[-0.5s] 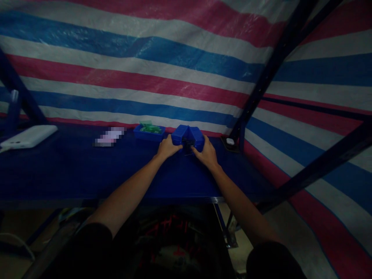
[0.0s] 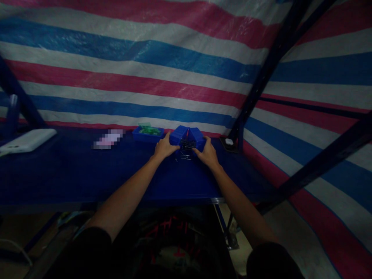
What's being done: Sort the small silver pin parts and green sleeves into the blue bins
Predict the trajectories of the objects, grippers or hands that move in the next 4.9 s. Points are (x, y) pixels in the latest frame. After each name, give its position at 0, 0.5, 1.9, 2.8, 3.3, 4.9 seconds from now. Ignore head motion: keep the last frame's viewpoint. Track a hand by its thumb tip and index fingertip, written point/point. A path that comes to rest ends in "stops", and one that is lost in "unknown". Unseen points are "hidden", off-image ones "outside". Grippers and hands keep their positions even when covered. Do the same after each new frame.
blue plastic bin: (178, 136) (178, 136) (166, 133) (177, 126) hidden (183, 131)
blue plastic bin: (197, 139) (197, 138) (198, 139) (203, 134) (193, 133) (211, 131)
left hand: (180, 146)/(171, 132) (178, 147)/(172, 130) (162, 144)/(158, 126) (174, 130)/(169, 119) unknown
right hand: (194, 149)/(203, 136) (195, 148)/(205, 135) (199, 151)/(207, 135) (210, 141)/(212, 131) (203, 138)/(202, 127) (221, 134)/(223, 125)

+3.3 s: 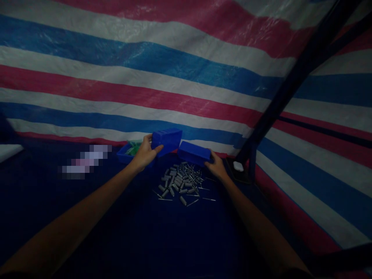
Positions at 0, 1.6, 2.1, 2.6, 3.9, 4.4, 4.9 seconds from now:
blue plastic bin: hidden (181, 153) (180, 164) (178, 161) (175, 159) (175, 163) (177, 163)
blue plastic bin: (195, 154) (217, 153) (214, 157) (211, 161) stops
blue plastic bin: (129, 153) (129, 153) (129, 153) (129, 153) (139, 156) stops
right hand: (206, 163)/(206, 148) (229, 159)/(232, 148) unknown

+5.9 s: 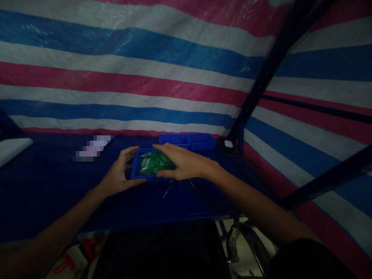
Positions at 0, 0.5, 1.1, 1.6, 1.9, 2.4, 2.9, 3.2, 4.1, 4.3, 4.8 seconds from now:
blue plastic bin: (155, 164) (151, 166) (147, 158) (148, 158) (150, 159) (150, 161) (145, 158) (139, 158) (141, 158) (143, 158) (139, 156)
handful of green sleeve packets: hidden (148, 164) (143, 157) (200, 142) (191, 155) (195, 163) stops
handful of green sleeve packets: hidden hidden hidden hidden hidden hidden (137, 160) (127, 161) (143, 144) (164, 140) (184, 143)
left hand: (144, 180)/(138, 149) (139, 182)/(128, 156) (139, 176)/(121, 152) (136, 173)/(119, 151) (139, 175)/(122, 153) (139, 178)/(123, 155) (138, 178)/(116, 162) (131, 177)/(105, 163) (132, 175)/(112, 160) (132, 174)/(112, 160) (130, 173)/(109, 159)
right hand: (159, 172)/(151, 145) (152, 174)/(139, 156) (151, 153)/(141, 154) (198, 137)/(200, 134) (195, 152)/(190, 147) (182, 150)/(180, 145) (142, 169)/(139, 154) (134, 168)/(127, 161) (150, 147)/(147, 139) (167, 140)/(170, 130) (185, 144)/(186, 138)

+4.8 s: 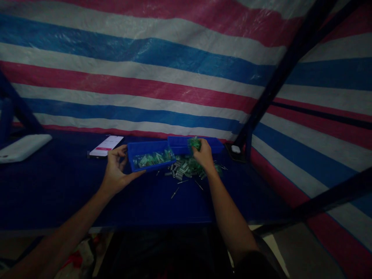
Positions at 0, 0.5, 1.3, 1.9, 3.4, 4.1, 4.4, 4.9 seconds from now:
blue plastic bin: (151, 156) (147, 152) (147, 152) (151, 155) (140, 149) (149, 145) (151, 144) (153, 141)
handful of green sleeve packets: (195, 145) (177, 162) (180, 165) stops
left hand: (143, 171)/(125, 157) (139, 168)/(119, 155) (143, 169)/(122, 156) (146, 175)/(125, 159) (137, 164)/(116, 150) (136, 147)/(140, 141) (147, 147)/(145, 144) (162, 142)/(154, 132)
right hand: (195, 146)/(196, 141) (170, 170)/(173, 147) (193, 139)/(190, 137) (166, 147)/(159, 148) (196, 141)/(194, 140) (201, 149)/(202, 149) (192, 147)/(195, 141) (195, 145)/(194, 141)

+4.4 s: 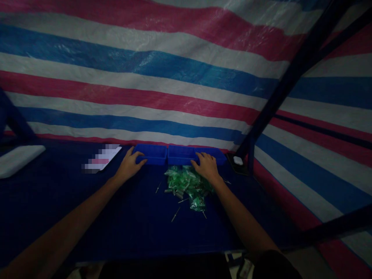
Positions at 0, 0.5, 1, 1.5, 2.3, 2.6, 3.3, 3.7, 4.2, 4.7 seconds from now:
small green sleeve packet: hidden hidden hidden hidden hidden hidden hidden (181, 174) (172, 161) (173, 163)
left hand: (146, 160)/(145, 156) (162, 154)/(154, 143) (171, 157)/(170, 149) (171, 157)/(170, 152) (172, 158)/(171, 153) (172, 160)/(171, 152) (181, 163)/(178, 158) (180, 175)/(181, 177) (166, 157)/(168, 157) (167, 157)/(169, 157)
right hand: (194, 160)/(197, 153) (196, 157)/(195, 152) (195, 161)/(194, 155) (194, 160)/(192, 157) (193, 160)/(192, 157) (192, 161)/(193, 158) (192, 162)/(194, 158) (194, 157)/(193, 154) (180, 144)/(169, 155) (177, 161)/(177, 157)

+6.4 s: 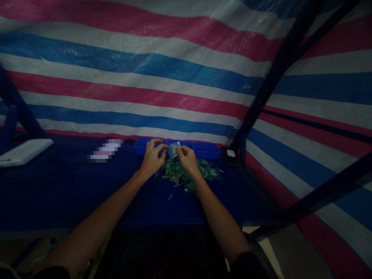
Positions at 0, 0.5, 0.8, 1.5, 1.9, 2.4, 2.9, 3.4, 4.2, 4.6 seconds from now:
small green sleeve packet: (173, 151) (147, 147) (147, 147) (147, 147) (147, 147) (147, 147) (147, 147) (147, 147) hidden hidden
small green sleeve packet: hidden (154, 168) (155, 168) (163, 153) (167, 148) (162, 150) (162, 153) hidden hidden hidden
small green sleeve packet: hidden hidden hidden hidden hidden hidden hidden hidden (162, 152) (171, 146)
left hand: (165, 150)/(169, 148) (156, 167)/(154, 162) (155, 167)/(153, 162) (160, 151)/(162, 146) (164, 150)/(166, 154) (159, 149)/(159, 148) (159, 147)/(160, 155) (167, 153)/(162, 150) (160, 155)/(159, 152) (159, 149)/(161, 149)
right hand: (177, 147)/(176, 152) (158, 155)/(159, 146) (165, 156)/(166, 152) (169, 146)/(163, 158) (171, 150)/(168, 146) (168, 153)/(165, 152) (170, 156)/(163, 150) (185, 147)/(182, 144) (166, 153)/(165, 155) (174, 149)/(173, 148)

